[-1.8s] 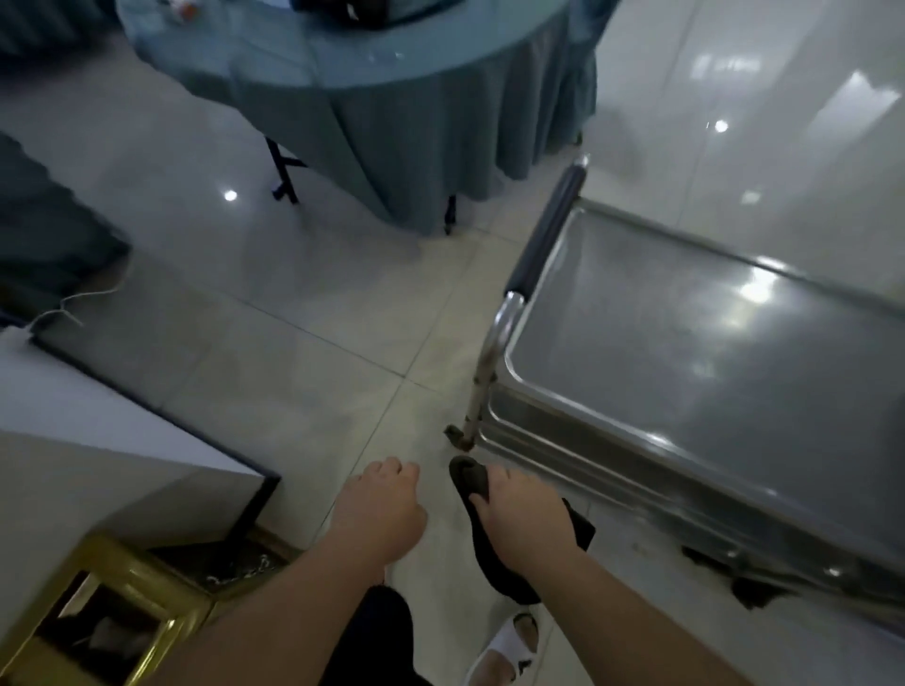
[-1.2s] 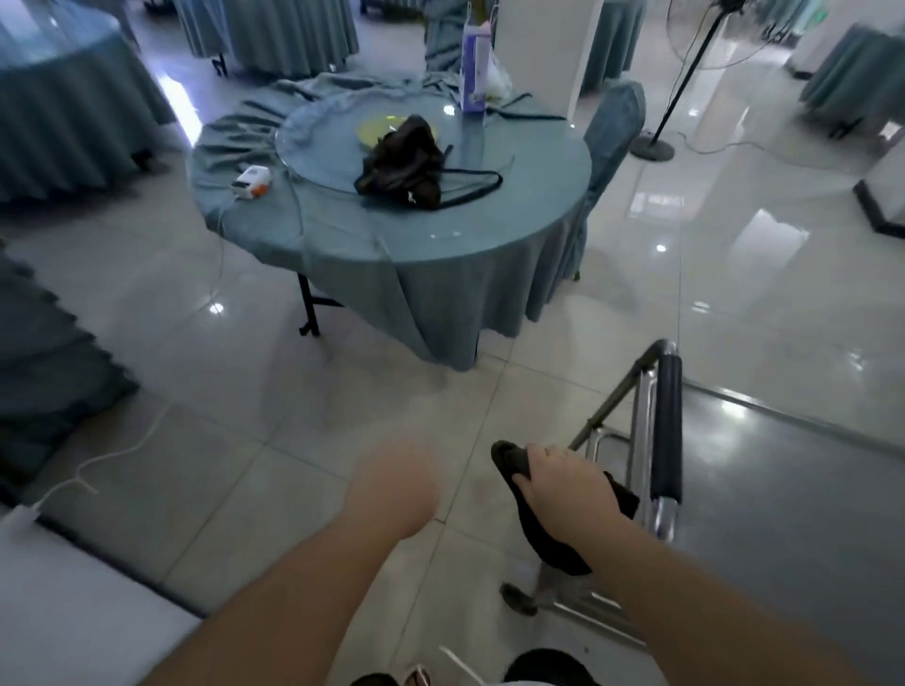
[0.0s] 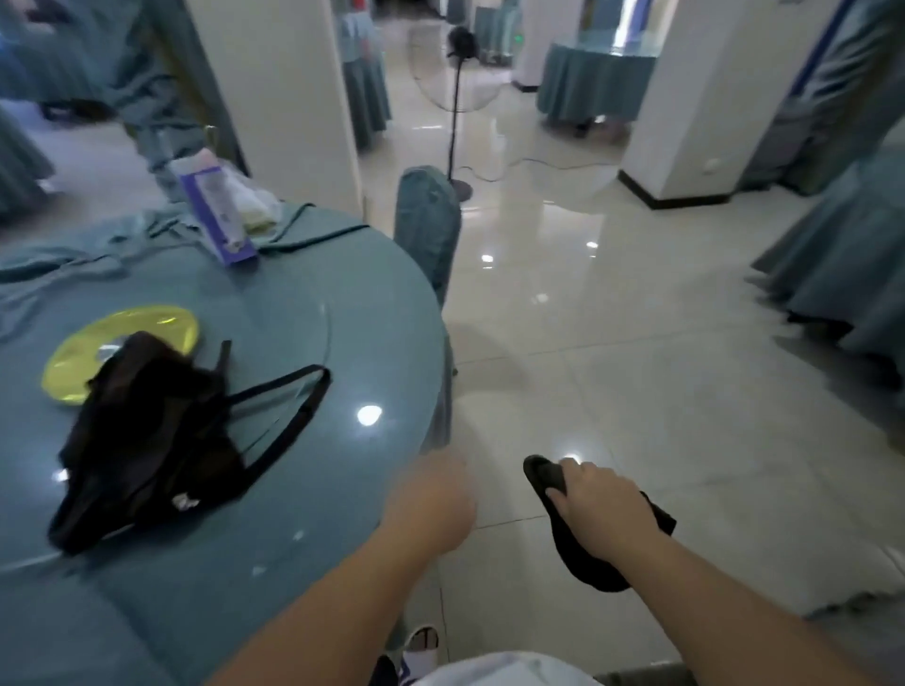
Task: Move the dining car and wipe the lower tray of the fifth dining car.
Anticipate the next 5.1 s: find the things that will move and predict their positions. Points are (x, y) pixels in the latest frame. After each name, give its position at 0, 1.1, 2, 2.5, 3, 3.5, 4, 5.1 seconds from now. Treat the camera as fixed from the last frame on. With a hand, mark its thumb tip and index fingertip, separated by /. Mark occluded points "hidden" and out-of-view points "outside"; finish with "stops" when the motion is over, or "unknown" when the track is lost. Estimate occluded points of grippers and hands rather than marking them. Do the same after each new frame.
black cleaning cloth: (583, 528) (895, 450) outside outside outside outside outside outside
left hand: (466, 491)/(460, 462) (797, 351)/(801, 347) outside outside outside outside outside outside
right hand: (547, 484)/(567, 479) (887, 408)/(902, 423) outside outside outside outside outside outside

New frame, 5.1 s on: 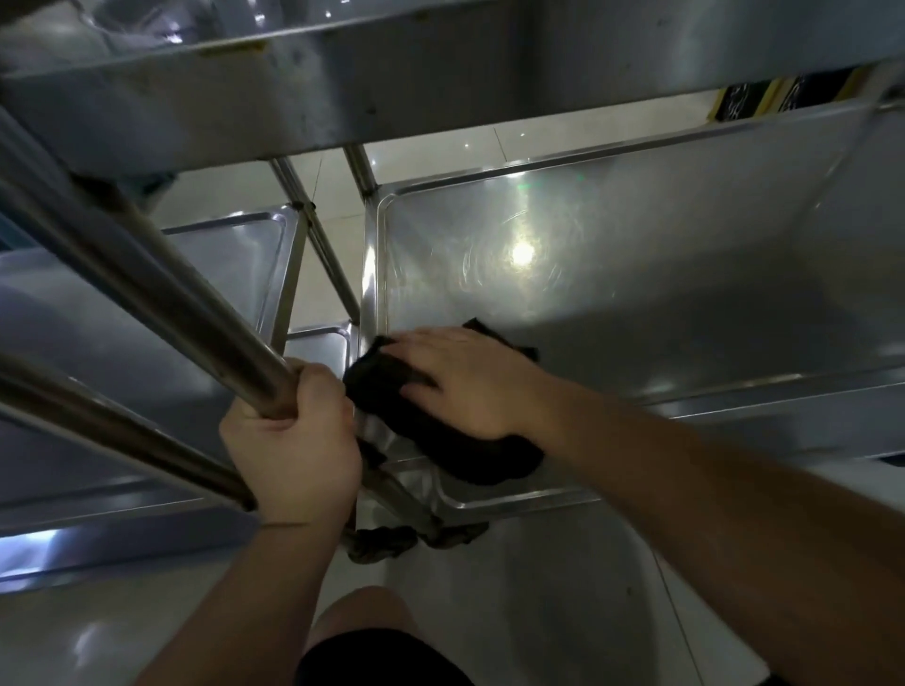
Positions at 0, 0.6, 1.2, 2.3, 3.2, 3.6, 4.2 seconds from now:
black cleaning cloth: (445, 407) (426, 335) (413, 285) (433, 269) (455, 397) (618, 365) outside
left hand: (321, 374)/(335, 396) (315, 376)/(317, 414) (326, 376)/(318, 421) (328, 373)/(328, 409) (290, 370)/(231, 385) (594, 367)/(567, 333) (780, 336)/(751, 306)
right hand: (404, 388)/(386, 345) (383, 315)/(375, 294) (373, 252)/(386, 244) (411, 244)/(426, 226) (416, 376)/(403, 346) (576, 348)/(559, 308) (858, 293)/(841, 244)

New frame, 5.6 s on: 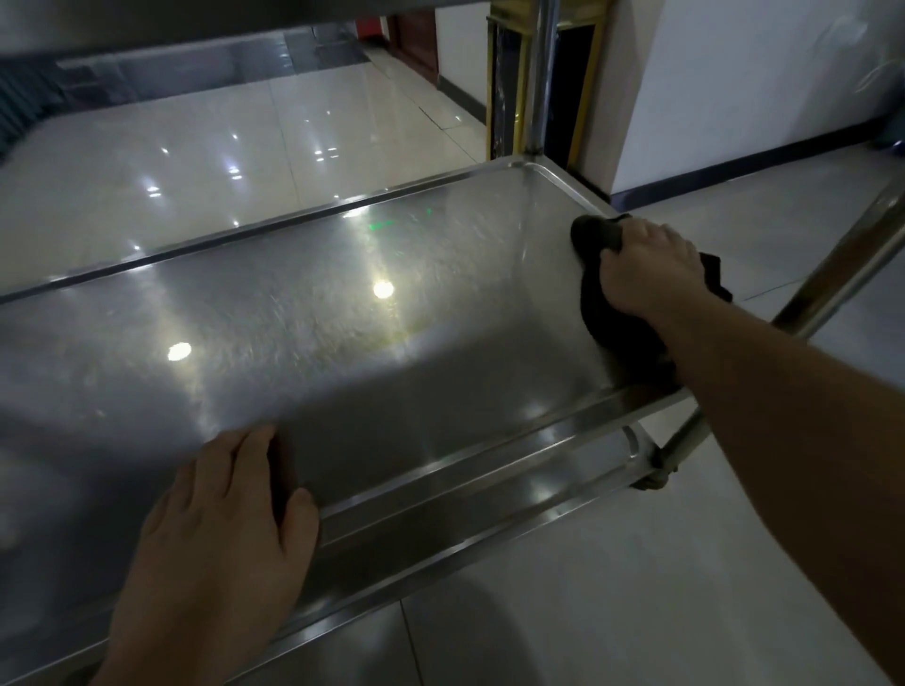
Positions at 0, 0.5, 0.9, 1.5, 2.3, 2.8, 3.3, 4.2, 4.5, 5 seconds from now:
black cleaning cloth: (633, 290) (478, 396) (461, 282) (418, 352) (115, 608) outside (191, 581) (315, 519) (110, 638) (181, 511)
left hand: (299, 496)/(264, 440) (295, 504)/(263, 447) (299, 492)/(271, 441) outside outside outside outside outside outside outside
right hand: (608, 252)/(620, 234) (434, 394)/(397, 355) (433, 264)/(450, 240) (366, 322)/(368, 301) (72, 672)/(57, 590) outside (150, 565)/(171, 529) (292, 502)/(319, 467) (56, 640)/(56, 594) (145, 508)/(173, 469)

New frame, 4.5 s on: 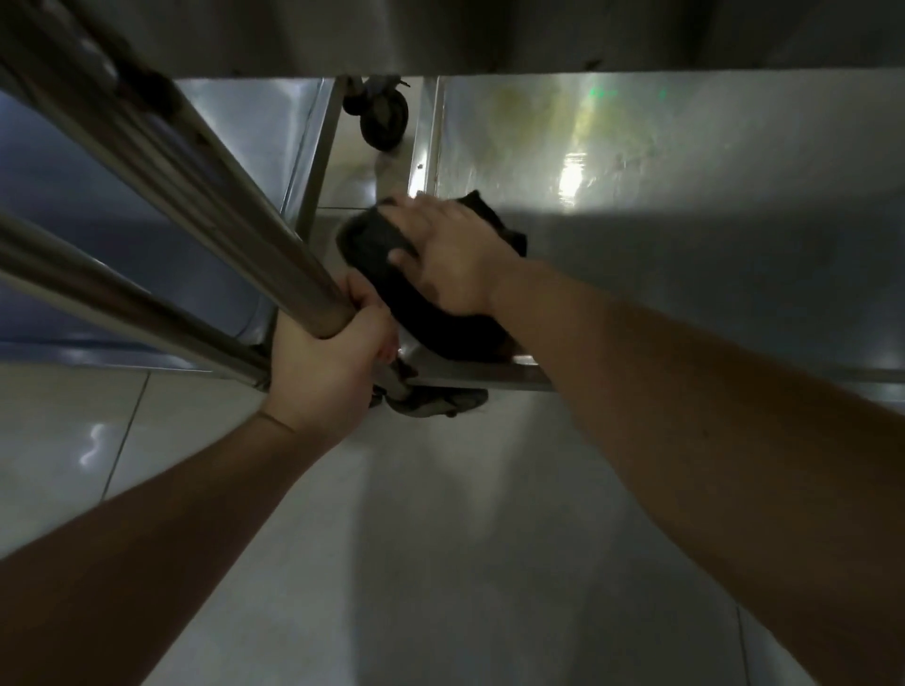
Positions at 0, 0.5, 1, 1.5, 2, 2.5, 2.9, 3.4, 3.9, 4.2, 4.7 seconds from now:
black cleaning cloth: (436, 280) (508, 180) (473, 268) (489, 336) (453, 286) (571, 368) (748, 377) outside outside outside outside
left hand: (384, 316)/(373, 328) (393, 315)/(374, 323) (393, 319)/(379, 328) (386, 316)/(378, 328) (385, 310)/(380, 328) (387, 384)/(338, 366) (568, 467)/(567, 457) (812, 446)/(828, 351) outside outside outside
right hand: (395, 250)/(390, 203) (484, 149)/(512, 119) (438, 257)/(424, 206) (438, 333)/(414, 291) (406, 265)/(413, 212) (535, 385)/(512, 322) (707, 393)/(681, 333) outside outside outside outside

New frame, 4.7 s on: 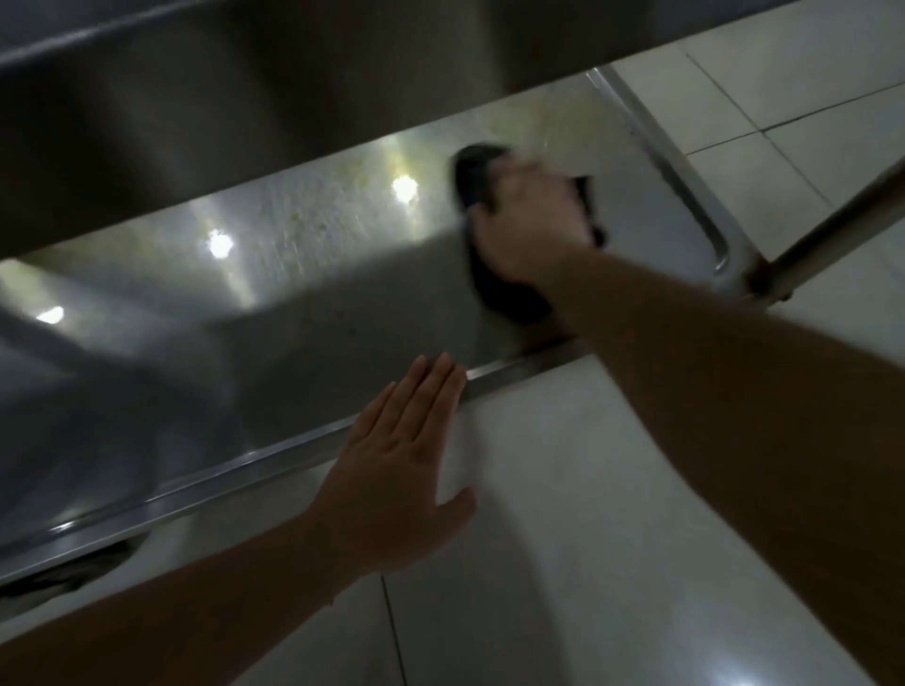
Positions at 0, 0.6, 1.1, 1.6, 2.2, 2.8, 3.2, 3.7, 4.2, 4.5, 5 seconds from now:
black cleaning cloth: (519, 233) (593, 227) (671, 245) (481, 327) (296, 324) (351, 274) (144, 364) (290, 364) (478, 308) (396, 372) outside
left hand: (476, 486)/(456, 367) (464, 508)/(448, 382) (461, 511)/(448, 386) (463, 513)/(448, 391) (152, 463)/(140, 430) (8, 475)/outside (4, 482)/outside outside (13, 482)/outside (121, 471)/(94, 414) outside
right hand: (481, 212)/(505, 171) (563, 200)/(589, 161) (651, 212)/(671, 166) (450, 322)/(433, 270) (255, 309)/(267, 252) (301, 272)/(341, 232) (86, 357)/(80, 324) (259, 355)/(289, 312) (442, 292)/(463, 250) (319, 367)/(387, 290) outside

